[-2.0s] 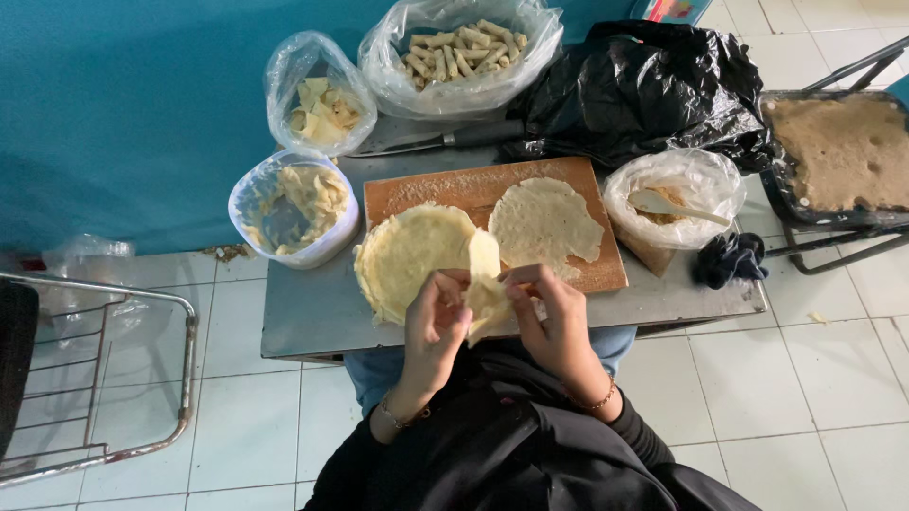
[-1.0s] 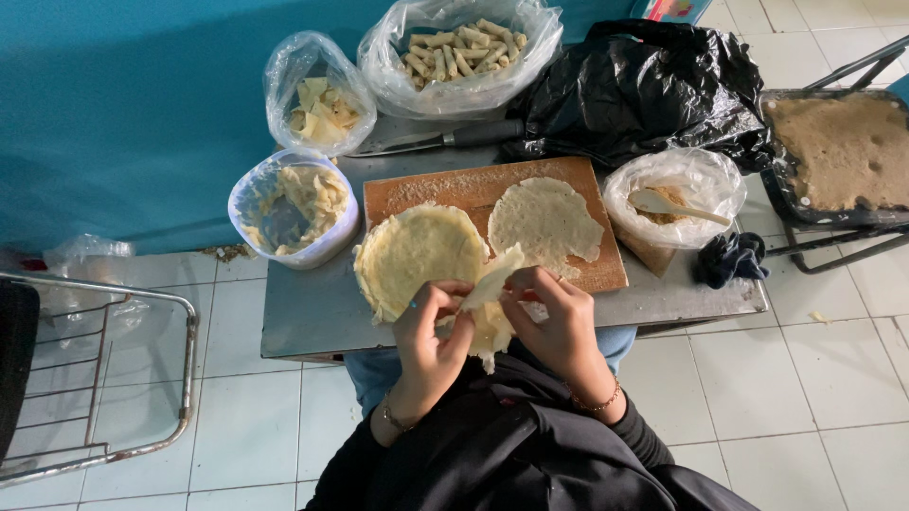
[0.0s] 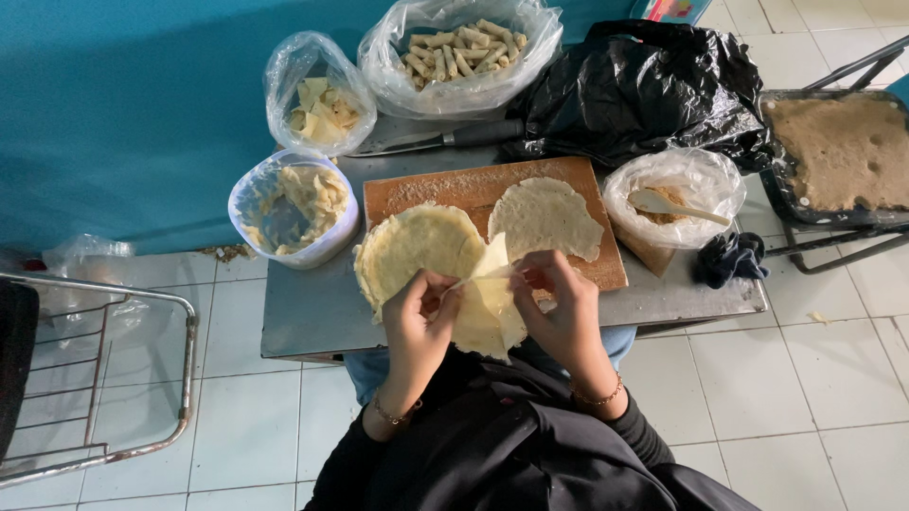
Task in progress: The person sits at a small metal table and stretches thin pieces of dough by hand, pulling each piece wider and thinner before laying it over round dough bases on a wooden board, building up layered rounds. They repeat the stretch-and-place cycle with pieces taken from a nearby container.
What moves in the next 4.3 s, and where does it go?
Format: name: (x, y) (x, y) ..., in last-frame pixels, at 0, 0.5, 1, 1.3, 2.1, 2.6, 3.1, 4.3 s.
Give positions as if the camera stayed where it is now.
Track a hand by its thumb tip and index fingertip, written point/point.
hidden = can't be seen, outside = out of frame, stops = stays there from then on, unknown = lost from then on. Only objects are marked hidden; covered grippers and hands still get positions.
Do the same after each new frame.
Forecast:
thin round dough sheet: (497, 301) (498, 312) (498, 280) (487, 295) (509, 289) (540, 289) (651, 258) (545, 212)
thin round dough sheet: (473, 305) (479, 318) (478, 280) (471, 301) (438, 294) (423, 298) (421, 269) (401, 304)
left hand: (460, 287)/(456, 287) (466, 298)/(464, 299) (479, 306)/(466, 272) (466, 286)/(462, 282) (395, 286)/(392, 281) (357, 281)/(352, 276) (374, 249)/(367, 258) (372, 248)/(374, 256)
right hand: (514, 279)/(524, 264) (510, 285)/(522, 279) (519, 283)/(532, 282) (507, 302)/(505, 279) (545, 280)/(538, 269) (598, 261)/(597, 259) (725, 230)/(709, 228) (529, 253)/(523, 244)

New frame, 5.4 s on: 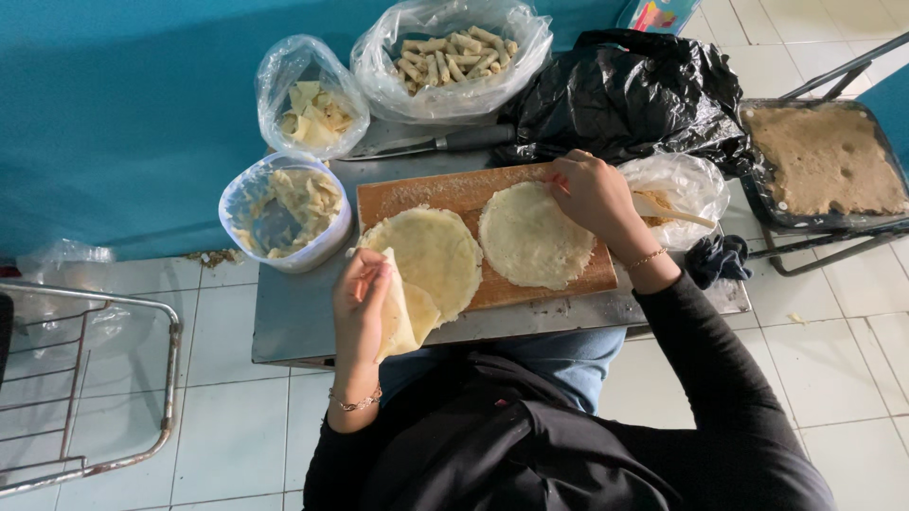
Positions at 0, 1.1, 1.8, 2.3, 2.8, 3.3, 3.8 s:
thin round dough sheet: (535, 234) (614, 138) (738, 185) (767, 206) (659, 216) (543, 224) (534, 230)
torn pale dough sheet: hidden (528, 255) (548, 240) (557, 257) (535, 232) (513, 268) hidden
left hand: (389, 268)/(386, 273) (519, 240)/(527, 215) (554, 219)/(568, 201) (581, 211)/(566, 203) (547, 182)/(539, 165) (523, 192)/(514, 190) (492, 220)/(497, 182)
right hand: (550, 185)/(552, 179) (667, 97)/(665, 97) (849, 177)/(854, 174) (878, 201)/(879, 183) (708, 173)/(707, 173) (572, 200)/(586, 172) (565, 221)/(582, 180)

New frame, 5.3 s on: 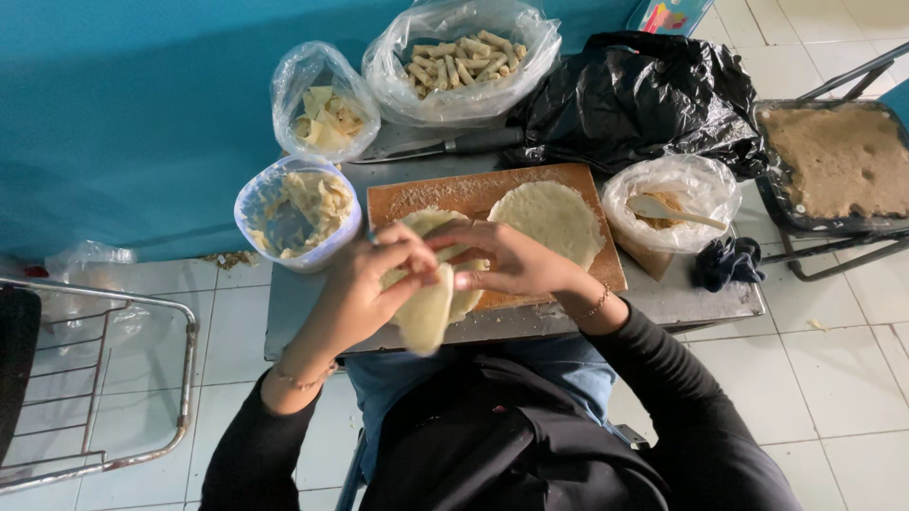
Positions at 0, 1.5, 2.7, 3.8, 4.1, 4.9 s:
thin round dough sheet: (426, 305) (547, 235) stops
stack of yellow dough sheets: (430, 244) (430, 244) (429, 274) (469, 256) (442, 268) (434, 261)
left hand: (428, 279)/(429, 267) (494, 207)/(507, 193) (460, 227)/(458, 214) (423, 281)/(435, 276) (432, 290)/(435, 287) (369, 247)/(381, 236)
right hand: (452, 291)/(424, 246) (569, 201)/(573, 193) (515, 244)/(517, 216) (490, 237)/(510, 187) (451, 299)/(448, 258) (695, 220)/(675, 202)

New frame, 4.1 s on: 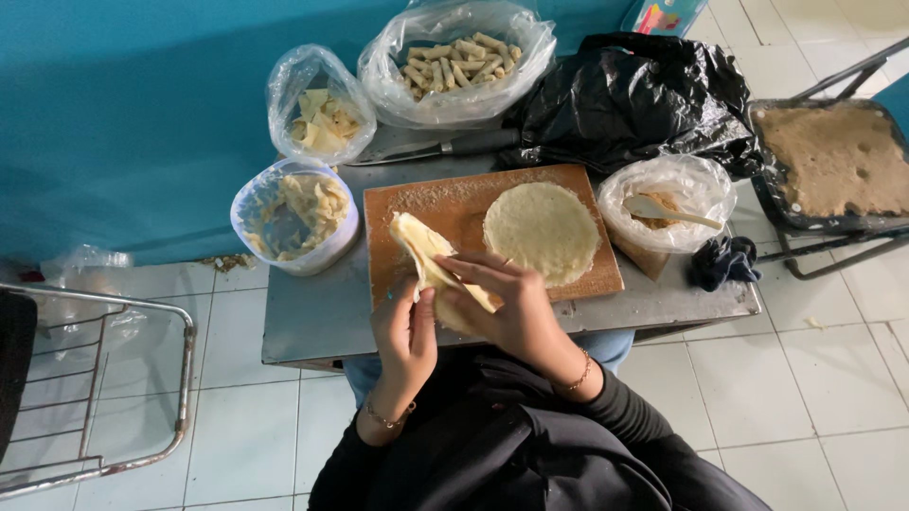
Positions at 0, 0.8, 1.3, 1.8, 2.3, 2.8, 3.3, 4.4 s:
stack of yellow dough sheets: (438, 270) (432, 263) (418, 265) stops
thin layered yellow dough round: hidden (638, 238) (497, 277) (461, 294) (464, 285) (470, 291) (474, 296) (477, 301)
left hand: (430, 291)/(432, 289) (366, 249)/(379, 238) (414, 274)/(469, 237) (407, 266)/(453, 252) (391, 263)/(437, 245) (457, 285)/(435, 261) (479, 301)/(470, 297) (482, 295)/(457, 269)
right hand: (448, 301)/(445, 259) (691, 219)/(671, 202) (516, 317)/(516, 312) (532, 270)/(523, 248) (517, 287)/(512, 264) (519, 288)/(512, 274) (496, 306)/(487, 295) (496, 306)/(472, 285)

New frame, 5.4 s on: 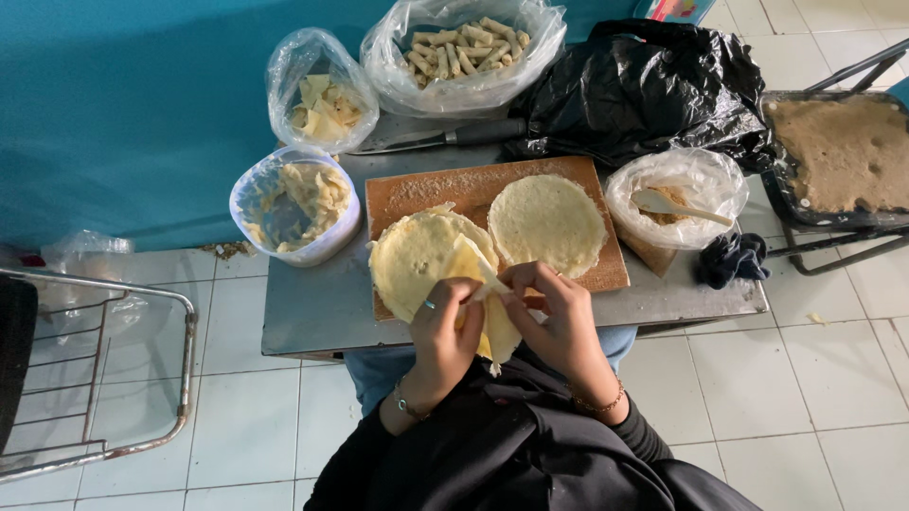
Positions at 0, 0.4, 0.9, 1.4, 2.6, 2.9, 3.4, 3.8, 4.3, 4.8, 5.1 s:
thin layered yellow dough round: (483, 298) (499, 296) (494, 262) (502, 259) (512, 296) (522, 300) (537, 297) (566, 289) (596, 274) (494, 266) (414, 265)
thin round dough sheet: hidden hidden hidden hidden hidden hidden (467, 295) (463, 292) (442, 295) (325, 307) (356, 320)
left hand: (477, 297)/(473, 285) (465, 273)/(462, 268) (502, 284)/(482, 248) (502, 279)/(492, 257) (516, 287)/(503, 277) (517, 289)/(504, 286) (456, 261)/(445, 272) (434, 265)/(424, 272) (391, 272)/(382, 273) (291, 288)/(284, 271) (337, 287)/(324, 270)
right hand: (507, 296)/(517, 293) (542, 281)/(550, 282) (521, 285)/(516, 249) (507, 277)/(508, 272) (527, 296)/(526, 264) (532, 274)/(537, 261) (592, 248)/(589, 243) (648, 247)/(640, 250) (695, 236)/(683, 246) (523, 233)/(521, 230) (466, 243)/(461, 212)

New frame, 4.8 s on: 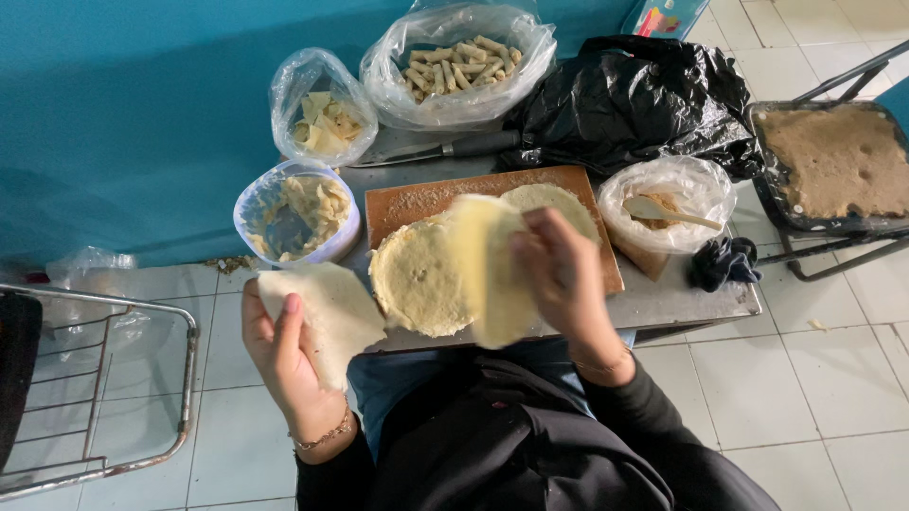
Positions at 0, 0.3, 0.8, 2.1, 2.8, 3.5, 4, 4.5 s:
thin layered yellow dough round: (490, 270) (412, 271) (418, 264) stops
thin round dough sheet: (327, 315) (356, 328) (477, 287) (539, 235) (532, 244) (538, 229) stops
left hand: (293, 297)/(286, 281) (338, 296)/(325, 280) (433, 293)/(439, 263) (401, 278)/(399, 269) (403, 279)/(398, 269) (365, 260)/(348, 246) (388, 257)/(364, 242) (489, 284)/(512, 272)
right hand: (519, 241)/(518, 238) (464, 252)/(459, 222) (486, 285)/(472, 273) (554, 204)/(551, 181) (502, 215)/(497, 215) (528, 223)/(521, 185) (522, 296)/(508, 281) (524, 292)/(519, 284)

